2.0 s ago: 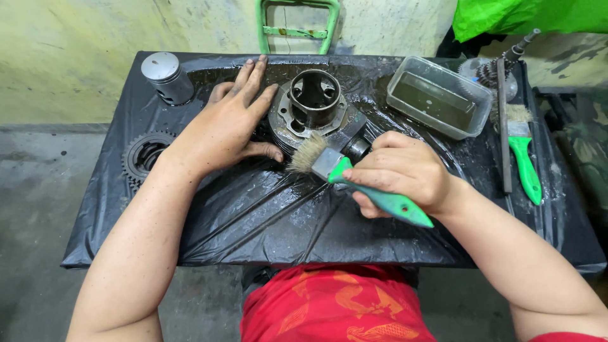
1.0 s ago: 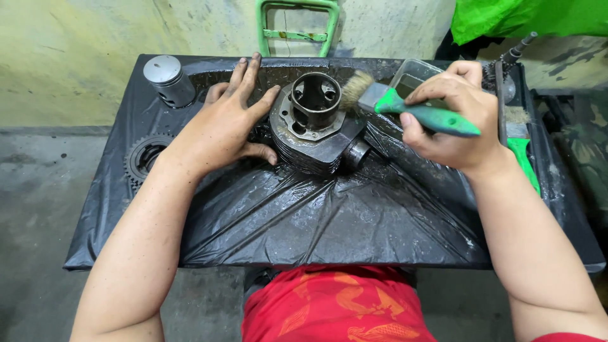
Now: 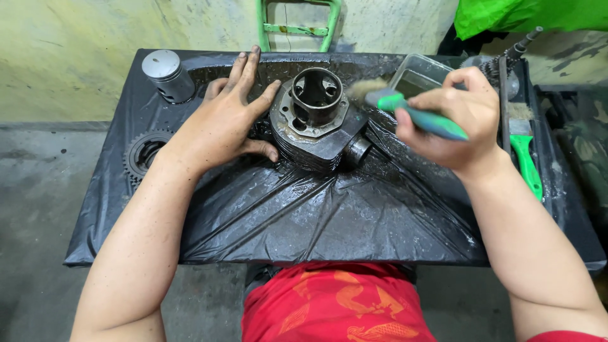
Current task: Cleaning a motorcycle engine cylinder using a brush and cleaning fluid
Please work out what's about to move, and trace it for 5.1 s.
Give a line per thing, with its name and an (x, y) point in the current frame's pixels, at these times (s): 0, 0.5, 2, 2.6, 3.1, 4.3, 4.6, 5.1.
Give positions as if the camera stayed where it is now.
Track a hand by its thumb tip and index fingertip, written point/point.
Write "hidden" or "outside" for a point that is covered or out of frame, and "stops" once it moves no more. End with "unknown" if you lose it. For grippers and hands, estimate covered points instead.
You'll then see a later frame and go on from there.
green-handled paintbrush: (403, 106) (350, 180) (406, 109) (379, 154) (388, 141) (366, 161) (396, 113) (385, 140)
right hand: (398, 109)/(414, 103) (350, 197)/(357, 179) (413, 107)/(420, 99) (381, 166)/(389, 152) (387, 149)/(400, 141) (365, 179)/(373, 161) (392, 119)/(409, 113) (386, 141)/(395, 133)

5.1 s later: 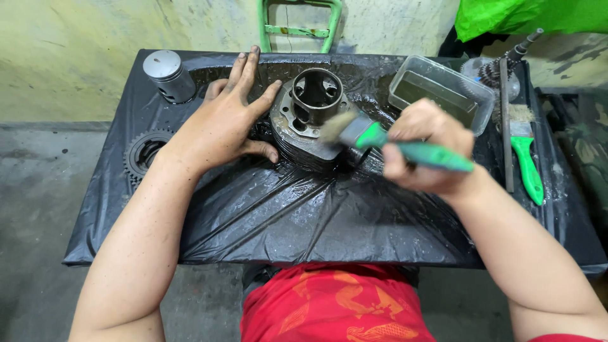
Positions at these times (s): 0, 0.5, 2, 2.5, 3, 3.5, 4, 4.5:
green-handled paintbrush: (386, 142) (363, 170) (392, 147) (377, 166) (368, 187) (358, 181) (341, 202) (373, 189)
right hand: (386, 142)/(395, 135) (361, 186)/(370, 168) (394, 146)/(399, 147) (375, 176)/(379, 169) (363, 210)/(369, 188) (353, 200)/(358, 182) (341, 226)/(341, 208) (375, 201)/(375, 199)

